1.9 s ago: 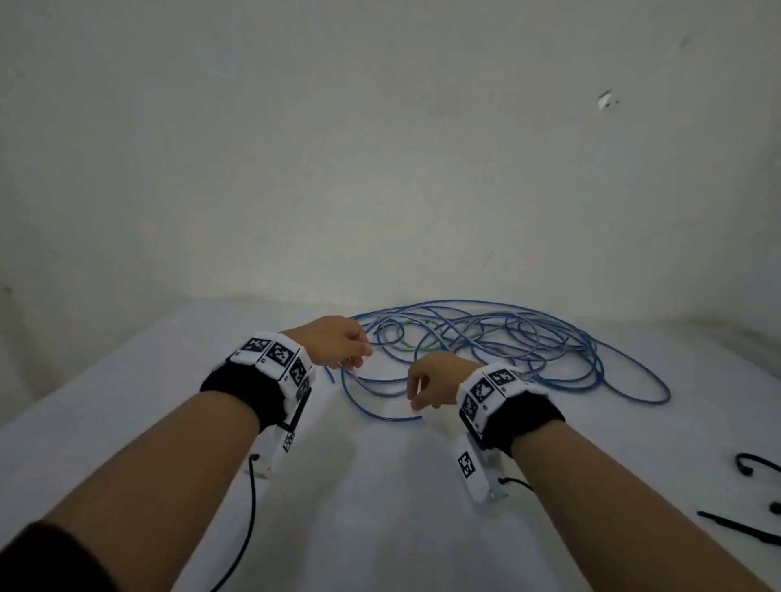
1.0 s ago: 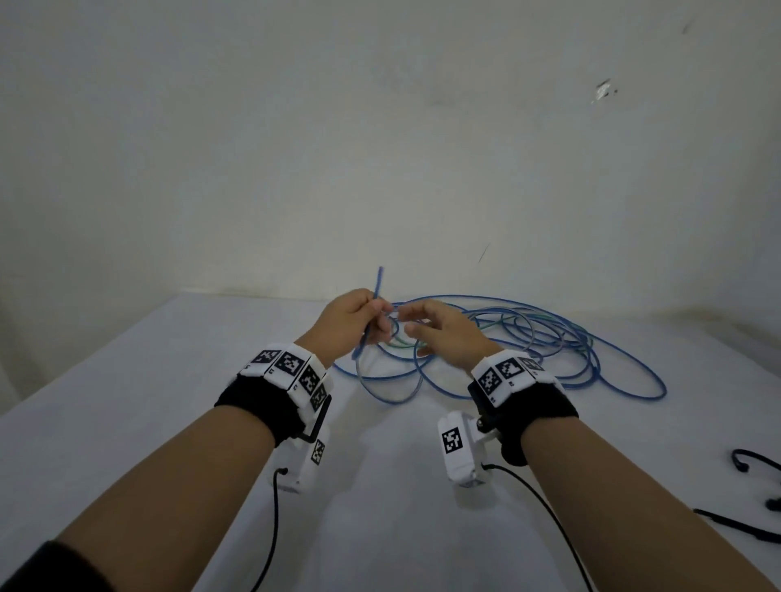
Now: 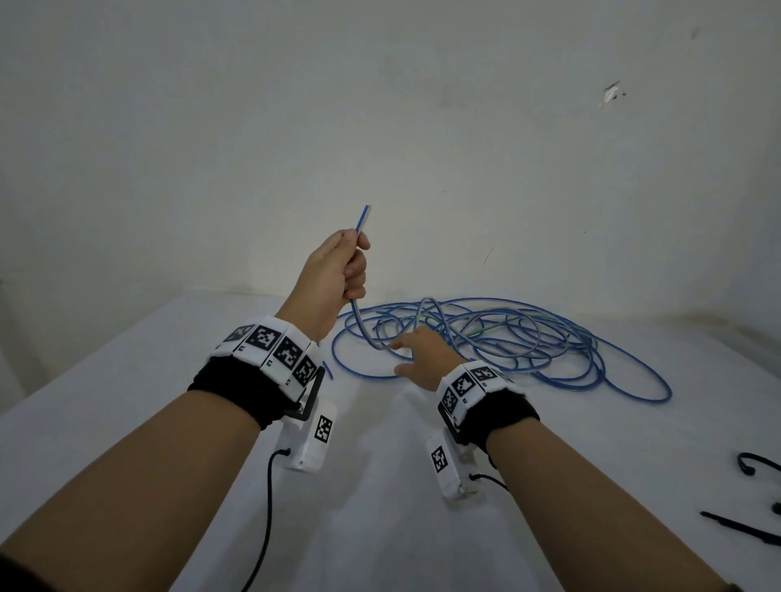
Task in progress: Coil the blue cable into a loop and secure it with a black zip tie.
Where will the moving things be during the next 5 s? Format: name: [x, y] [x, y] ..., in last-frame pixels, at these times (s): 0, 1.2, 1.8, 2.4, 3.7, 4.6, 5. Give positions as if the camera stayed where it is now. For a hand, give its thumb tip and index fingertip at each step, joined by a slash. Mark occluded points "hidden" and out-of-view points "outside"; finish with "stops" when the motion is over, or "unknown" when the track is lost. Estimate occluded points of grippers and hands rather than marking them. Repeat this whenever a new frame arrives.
blue cable: [376, 342] [443, 304] [457, 303] [444, 288] [448, 317] [426, 246] [420, 240]
left hand: [351, 232]/[367, 248] [435, 335]/[439, 351] [427, 313]/[449, 321] [435, 242]/[452, 243] [426, 284]/[445, 304] [403, 228]/[419, 232] [434, 253]/[446, 261]
right hand: [395, 367]/[393, 347] [465, 276]/[460, 265] [474, 277]/[474, 277] [427, 320]/[424, 314] [465, 288]/[458, 290] [491, 291]/[481, 292] [461, 291]/[447, 304]

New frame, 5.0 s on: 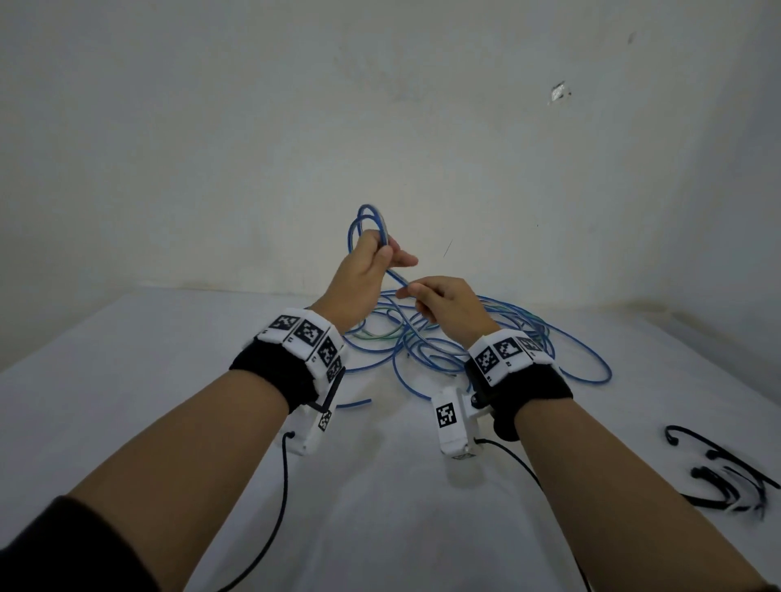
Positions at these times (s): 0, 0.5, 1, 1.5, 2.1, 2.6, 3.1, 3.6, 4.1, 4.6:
blue cable: [370, 232] [356, 265] [388, 294] [383, 282] [340, 254] [346, 278] [350, 307] [395, 307] [398, 317] [394, 307]
left hand: [384, 245]/[396, 253] [380, 272]/[380, 289] [382, 263]/[394, 294] [356, 246]/[363, 263] [316, 226]/[327, 231] [333, 240]/[344, 248] [320, 266]/[336, 267] [387, 284]/[393, 307] [388, 272]/[407, 310] [373, 259]/[385, 286]
right hand: [412, 282]/[400, 295] [407, 297]/[412, 297] [421, 288]/[410, 288] [422, 279]/[419, 275] [413, 322]/[411, 318] [398, 330]/[388, 321] [440, 284]/[435, 284] [396, 295]/[400, 305] [424, 296]/[413, 285] [431, 298]/[430, 296]

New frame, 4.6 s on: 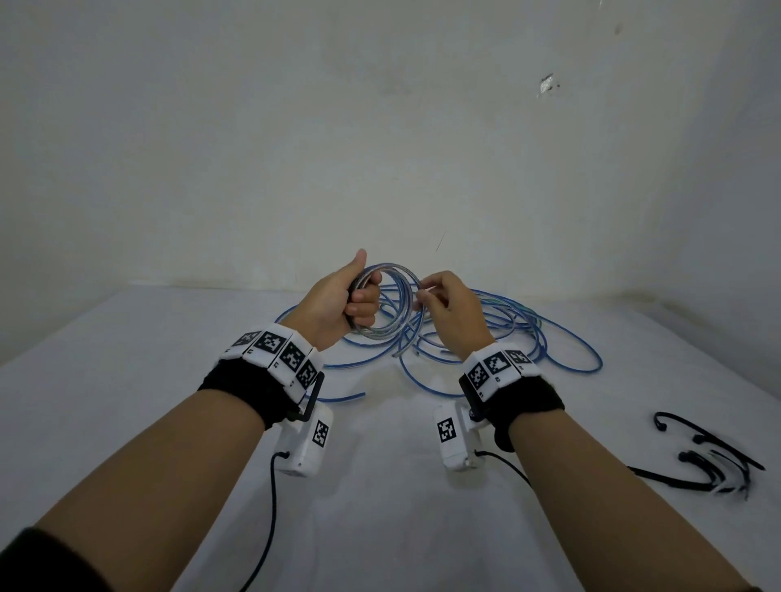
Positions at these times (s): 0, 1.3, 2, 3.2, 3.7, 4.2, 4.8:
blue cable: [386, 300] [392, 313] [396, 319] [420, 331] [424, 322] [455, 320] [627, 352]
left hand: [364, 252]/[376, 279] [380, 274]/[396, 296] [393, 295]/[409, 303] [406, 288]/[411, 289] [408, 294]/[414, 291] [438, 285]/[450, 288] [620, 298]/[633, 338]
right hand: [422, 290]/[421, 288] [414, 284]/[410, 256] [423, 288]/[405, 284] [411, 305]/[416, 308] [427, 292]/[427, 301] [462, 293]/[460, 286] [641, 323]/[640, 315]

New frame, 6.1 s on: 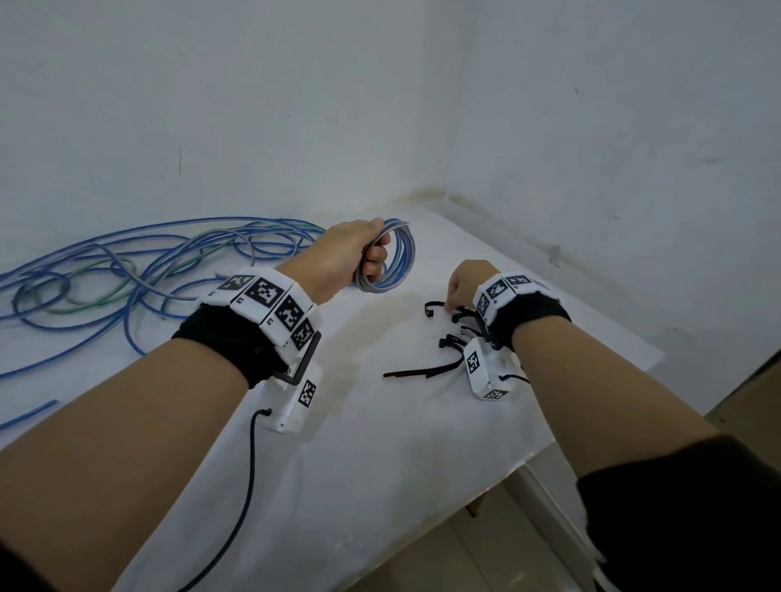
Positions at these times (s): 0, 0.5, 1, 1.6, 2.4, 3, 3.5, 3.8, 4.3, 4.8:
blue cable: [386, 256] [330, 233] [148, 234] outside outside outside outside outside outside outside
black zip tie: [447, 306] [378, 240] [128, 209] outside outside outside outside outside outside outside
left hand: [381, 221]/[385, 241] [312, 199]/[321, 220] [109, 196]/[127, 229] outside outside outside outside outside outside outside
right hand: [446, 315]/[452, 311] [387, 241]/[379, 241] [168, 233]/[161, 251] outside outside outside outside outside outside outside

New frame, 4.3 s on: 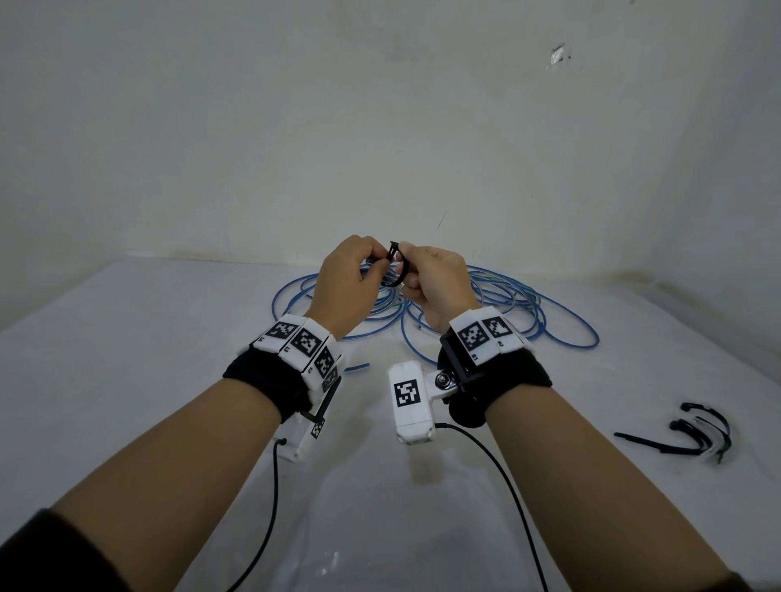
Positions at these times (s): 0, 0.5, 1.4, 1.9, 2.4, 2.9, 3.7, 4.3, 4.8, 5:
blue cable: [388, 286] [386, 295] [394, 326] [388, 320] [392, 320] [392, 321] [378, 311] [326, 274] [259, 265] [218, 268]
black zip tie: [398, 264] [395, 270] [407, 278] [406, 268] [407, 261] [405, 269] [391, 254] [327, 233] [260, 212] [215, 208]
left hand: [382, 258]/[386, 262] [381, 264]/[387, 267] [395, 277]/[403, 280] [385, 274]/[389, 277] [392, 272]/[397, 272] [394, 277]/[398, 285] [383, 262]/[384, 269] [317, 225]/[325, 236] [263, 229]/[275, 250] [210, 242]/[223, 248]
right hand: [403, 246]/[401, 261] [403, 251]/[402, 255] [422, 248]/[418, 255] [403, 263]/[403, 273] [403, 256]/[407, 262] [403, 262]/[407, 270] [382, 258]/[383, 268] [358, 251]/[349, 259] [262, 253]/[258, 253] [244, 244]/[240, 249]

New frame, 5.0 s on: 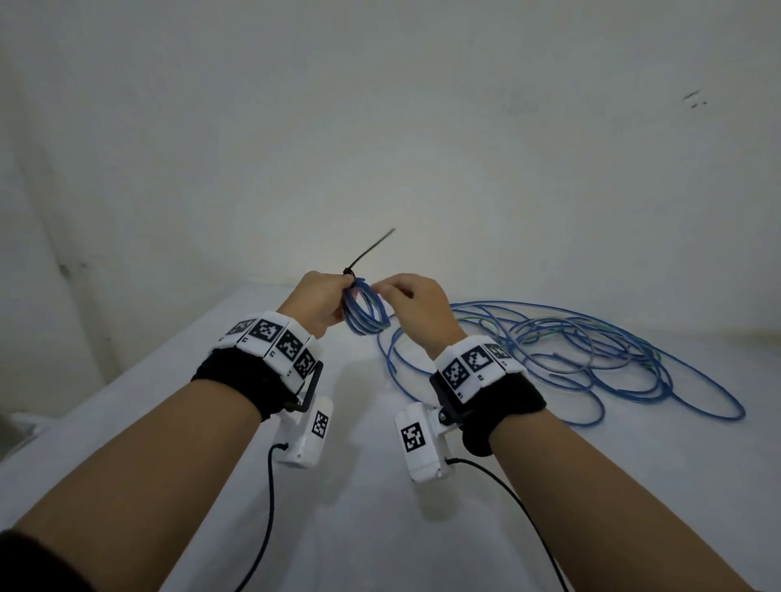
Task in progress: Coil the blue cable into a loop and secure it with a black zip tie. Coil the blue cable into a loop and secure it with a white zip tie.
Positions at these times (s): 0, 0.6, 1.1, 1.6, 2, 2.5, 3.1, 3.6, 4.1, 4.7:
blue cable: [364, 306] [259, 299] [237, 330] [243, 330] stops
black zip tie: [365, 253] [261, 262] [248, 299] [253, 300] stops
blue cable: hidden hidden hidden hidden [512, 365] [512, 365] [530, 293] [530, 282] [523, 250] [470, 301]
left hand: [350, 280]/[361, 286] [250, 298]/[250, 304] [229, 328]/[211, 331] [298, 288]/[290, 295] [475, 325]/[469, 333] [508, 352]/[500, 367] [524, 315]/[536, 328] [537, 271]/[537, 310] [496, 306]/[509, 325] [478, 255]/[499, 265]
right hand: [383, 285]/[376, 288] [276, 300]/[275, 309] [304, 318]/[307, 329] [398, 318]/[404, 326] [533, 366]/[546, 370] [536, 385]/[541, 396] [555, 294]/[547, 271] [524, 286]/[519, 286] [548, 267]/[546, 281] [499, 336]/[481, 328]

